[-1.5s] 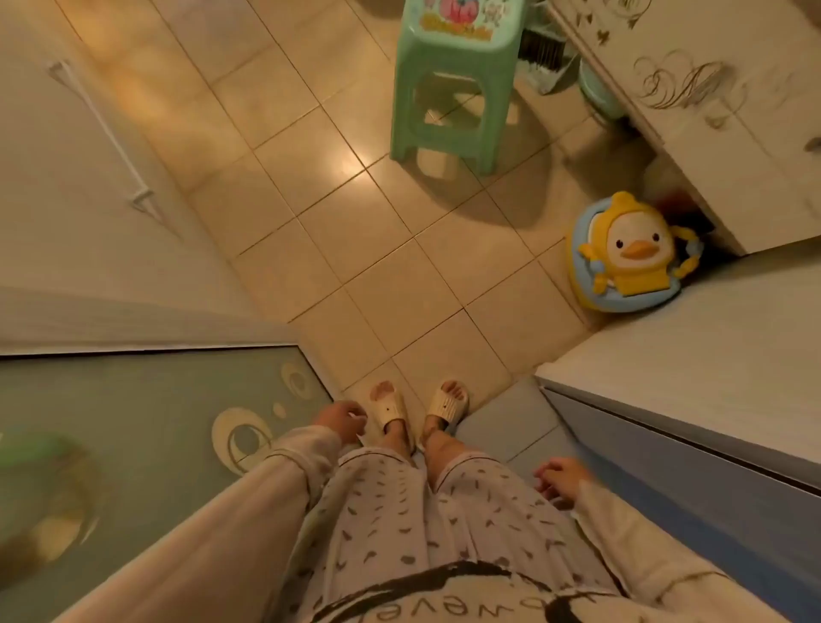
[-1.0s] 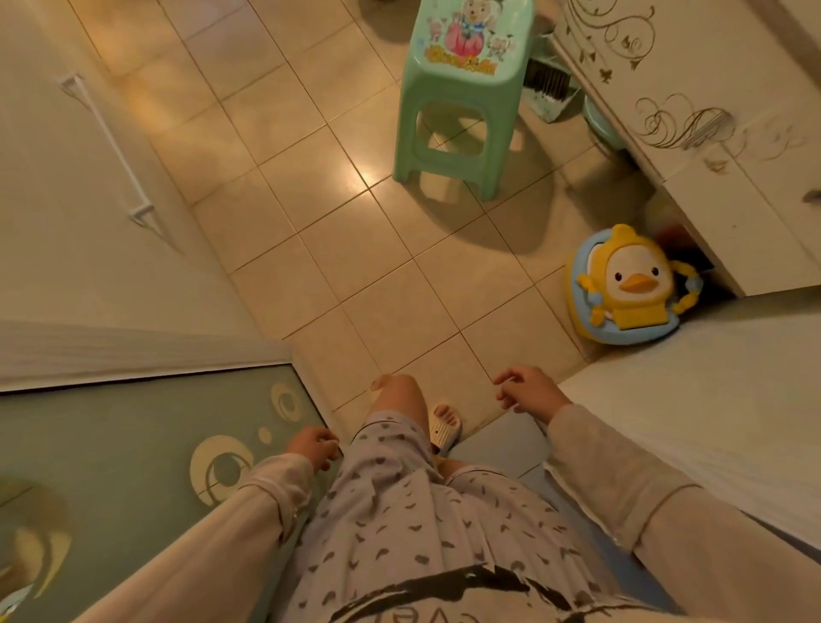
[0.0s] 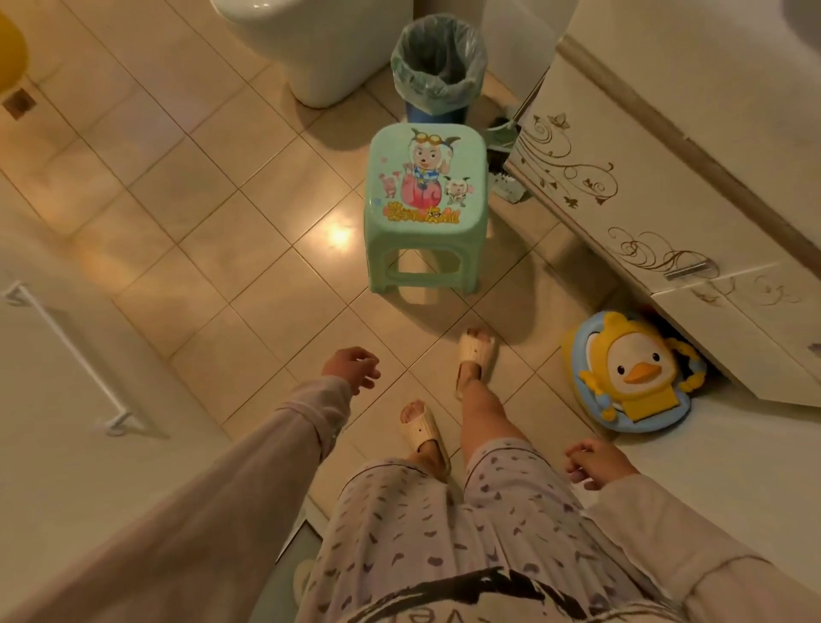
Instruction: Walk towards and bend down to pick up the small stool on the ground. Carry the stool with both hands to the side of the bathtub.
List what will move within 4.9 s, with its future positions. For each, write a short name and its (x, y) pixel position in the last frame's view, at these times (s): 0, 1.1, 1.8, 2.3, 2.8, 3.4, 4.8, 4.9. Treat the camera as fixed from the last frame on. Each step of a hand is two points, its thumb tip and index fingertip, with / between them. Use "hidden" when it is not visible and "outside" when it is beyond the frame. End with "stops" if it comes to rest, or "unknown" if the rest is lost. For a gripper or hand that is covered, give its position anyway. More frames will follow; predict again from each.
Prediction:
mint green plastic cartoon stool: (426, 193) (426, 193) (427, 198) (424, 209) (381, 202) (265, 159) (11, 11) outside
left hand: (370, 363)/(377, 364) (388, 243)/(387, 249) (364, 161)/(376, 182) (349, 179)/(364, 205) (292, 197)/(314, 211) (164, 170)/(188, 192) outside outside
right hand: (573, 455)/(564, 456) (524, 238)/(516, 241) (486, 163)/(482, 188) (486, 154)/(471, 175) (435, 112)/(432, 135) (277, 51)/(287, 66) outside outside

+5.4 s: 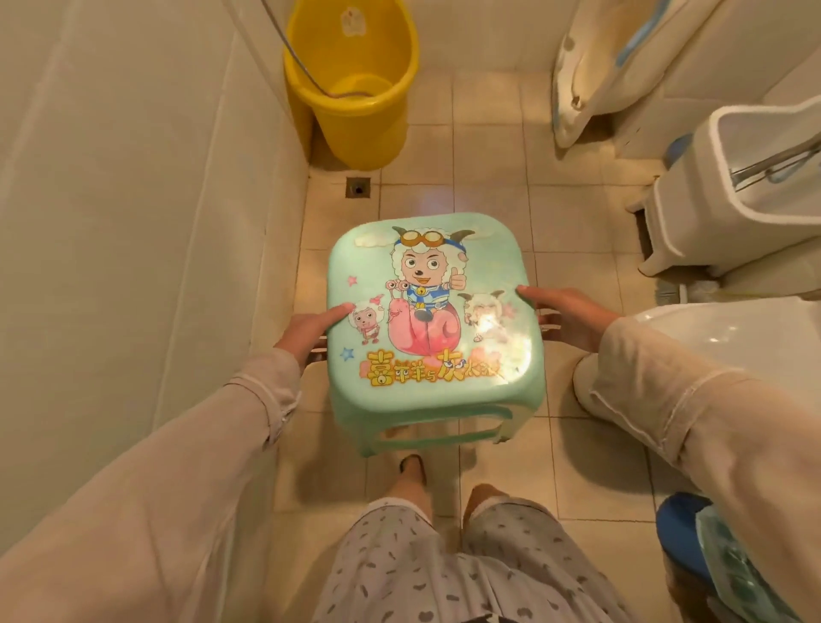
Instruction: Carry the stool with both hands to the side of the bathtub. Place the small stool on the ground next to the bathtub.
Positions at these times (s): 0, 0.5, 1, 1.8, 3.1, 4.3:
mint green plastic cartoon stool: (434, 321) (447, 220) (472, 126) (494, 9) outside outside
left hand: (352, 305)/(352, 320) (382, 197)/(378, 213) (417, 100)/(409, 113) outside outside outside
right hand: (512, 293)/(507, 306) (522, 212)/(514, 228) (538, 115)/(542, 123) (551, 1)/(557, 8) outside outside

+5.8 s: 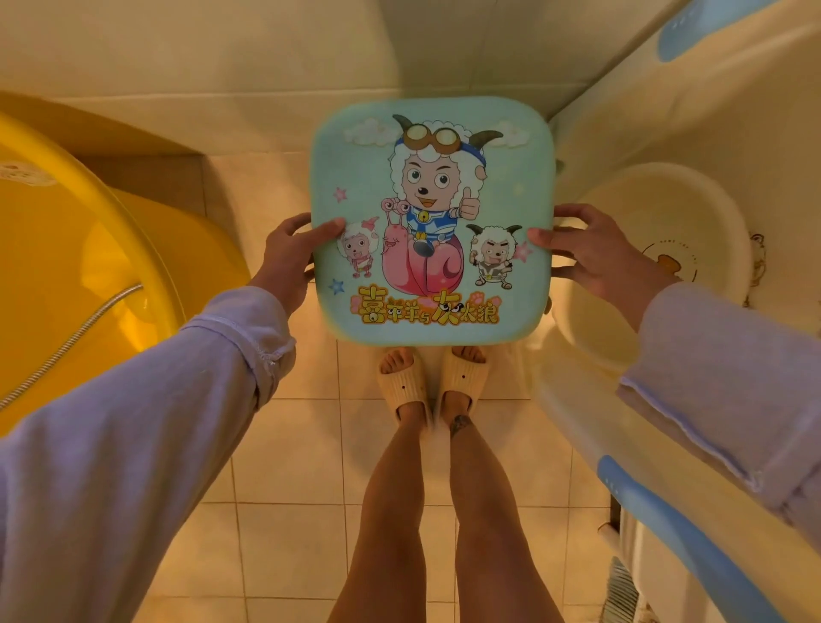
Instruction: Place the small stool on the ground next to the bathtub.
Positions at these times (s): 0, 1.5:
left hand: (340, 222)/(323, 215) (351, 241)/(326, 229)
right hand: (524, 235)/(544, 213) (550, 262)/(556, 259)

